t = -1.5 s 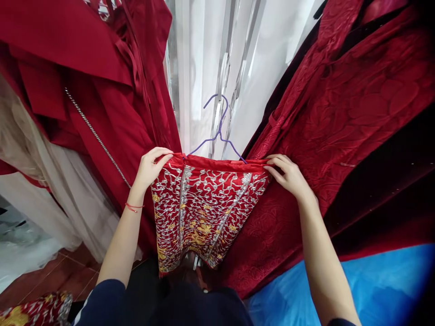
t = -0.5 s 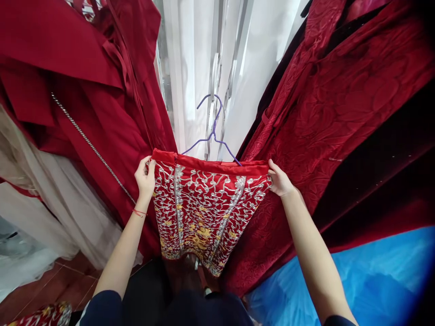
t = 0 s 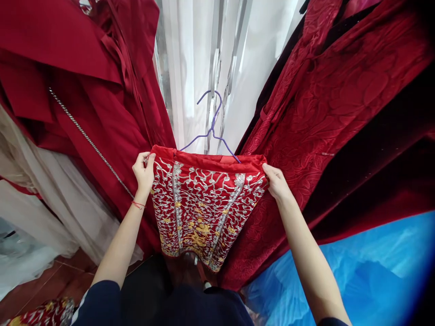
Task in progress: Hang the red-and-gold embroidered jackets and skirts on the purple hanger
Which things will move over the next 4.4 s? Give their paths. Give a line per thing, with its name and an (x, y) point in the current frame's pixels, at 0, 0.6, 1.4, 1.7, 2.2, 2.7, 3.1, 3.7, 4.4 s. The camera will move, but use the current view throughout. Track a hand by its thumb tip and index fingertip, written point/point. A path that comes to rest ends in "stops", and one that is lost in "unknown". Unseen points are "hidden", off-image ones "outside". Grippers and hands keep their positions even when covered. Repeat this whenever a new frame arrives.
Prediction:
red-and-gold embroidered skirt: (203, 201) (206, 207) (206, 206) (207, 208) (207, 207) (206, 213) (205, 216) (205, 206) (197, 212)
left hand: (154, 154)/(153, 157) (157, 153)/(161, 156) (152, 160)/(158, 159) (161, 160)/(164, 161) (161, 151)/(167, 156) (180, 153)/(176, 155) (153, 165)/(153, 161) (164, 171)/(169, 172) (174, 179)/(177, 180)
right hand: (264, 165)/(258, 173) (268, 158)/(268, 168) (274, 169)/(267, 171) (271, 167)/(267, 171) (262, 158)/(263, 165) (186, 162)/(192, 156) (176, 162)/(177, 163) (192, 207)/(185, 204) (177, 183)/(177, 179)

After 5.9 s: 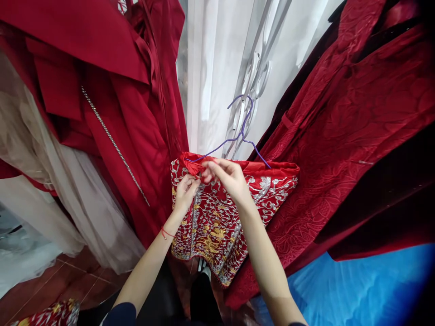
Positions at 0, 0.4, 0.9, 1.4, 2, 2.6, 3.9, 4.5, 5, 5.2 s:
red-and-gold embroidered skirt: (224, 216) (220, 213) (227, 215) (225, 213) (227, 212) (226, 214) (223, 217) (220, 217) (217, 221) (216, 222)
left hand: (201, 179)/(196, 181) (201, 181)/(197, 188) (200, 179)/(197, 185) (201, 179)/(198, 192) (193, 178)/(193, 182) (193, 172)/(192, 173) (201, 174)/(201, 178) (186, 188)/(192, 193) (208, 187)/(208, 187) (205, 189)/(204, 189)
right hand: (208, 162)/(202, 166) (210, 165)/(204, 169) (209, 194)/(205, 195) (201, 182)/(208, 193) (201, 199)/(203, 199) (204, 173)/(203, 176) (215, 170)/(211, 174) (208, 176)/(202, 176) (209, 179)/(204, 175) (208, 185)/(201, 181)

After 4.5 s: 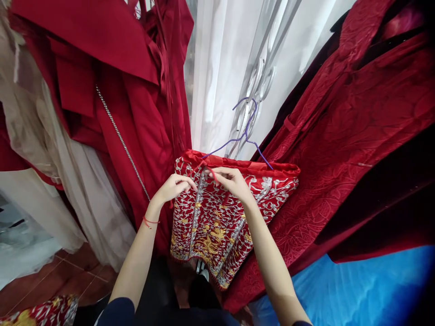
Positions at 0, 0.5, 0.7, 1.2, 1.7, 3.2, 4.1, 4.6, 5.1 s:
left hand: (191, 185)/(196, 190) (213, 184)/(212, 185) (209, 186)/(208, 187) (205, 188)/(204, 187) (196, 172)/(197, 172) (190, 165)/(189, 167) (187, 157)/(189, 158) (213, 159)/(207, 152) (201, 163)/(198, 153)
right hand: (212, 173)/(206, 174) (214, 177)/(209, 173) (213, 182)/(206, 179) (205, 188)/(203, 183) (213, 176)/(210, 172) (230, 162)/(228, 160) (234, 162)/(231, 161) (211, 163)/(219, 156) (256, 159)/(260, 156)

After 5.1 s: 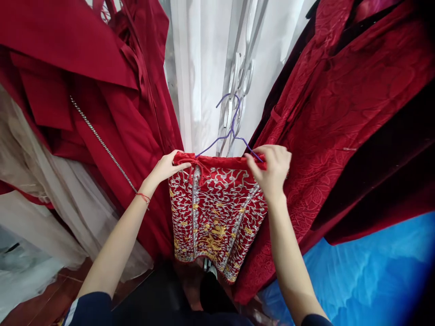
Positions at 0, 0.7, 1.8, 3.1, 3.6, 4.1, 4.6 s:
red-and-gold embroidered skirt: (216, 210) (225, 208) (224, 211) (224, 209) (226, 207) (232, 206) (226, 208)
left hand: (191, 165)/(188, 155) (175, 155)/(177, 160) (171, 157)/(170, 157) (172, 172)/(169, 173) (167, 160)/(169, 163) (169, 161)/(170, 168) (163, 163)/(165, 170)
right hand: (245, 155)/(249, 152) (284, 162)/(279, 165) (279, 180)/(279, 175) (284, 187)/(285, 195) (285, 174)/(281, 170) (286, 169)/(278, 161) (281, 162)/(275, 161)

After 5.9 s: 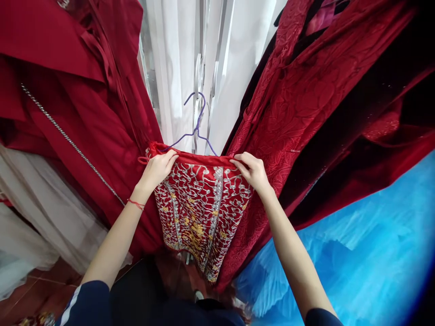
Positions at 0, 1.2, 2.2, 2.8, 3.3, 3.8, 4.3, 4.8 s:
red-and-gold embroidered skirt: (198, 205) (192, 210) (198, 207) (199, 197) (100, 275) stops
left hand: (177, 157)/(179, 157) (139, 157)/(143, 158) (158, 194)/(155, 193) (147, 228)/(148, 227) outside outside outside (9, 319)/(15, 314)
right hand: (232, 161)/(231, 164) (254, 167)/(248, 173) (232, 203)/(233, 199) (224, 213)/(231, 199) (112, 284)/(108, 271) outside outside (5, 320)/(22, 322)

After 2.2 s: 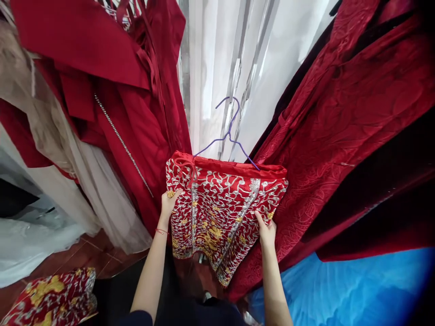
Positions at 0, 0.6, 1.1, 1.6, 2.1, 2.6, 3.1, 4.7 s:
red-and-gold embroidered skirt: (219, 210) (221, 200) (130, 252) stops
red-and-gold embroidered jacket: (53, 299) (53, 299) outside outside outside (0, 319) (119, 257) (220, 213)
left hand: (182, 191)/(179, 189) (170, 221)/(170, 220) (42, 296)/(55, 290) outside outside (70, 267)/(74, 265) (121, 231)/(123, 226) (184, 195)/(182, 188)
right hand: (255, 212)/(257, 208) (245, 221)/(254, 207) (138, 263)/(136, 251) outside outside/(5, 298) (70, 267)/(79, 273) (171, 235)/(178, 242) (224, 197)/(238, 196)

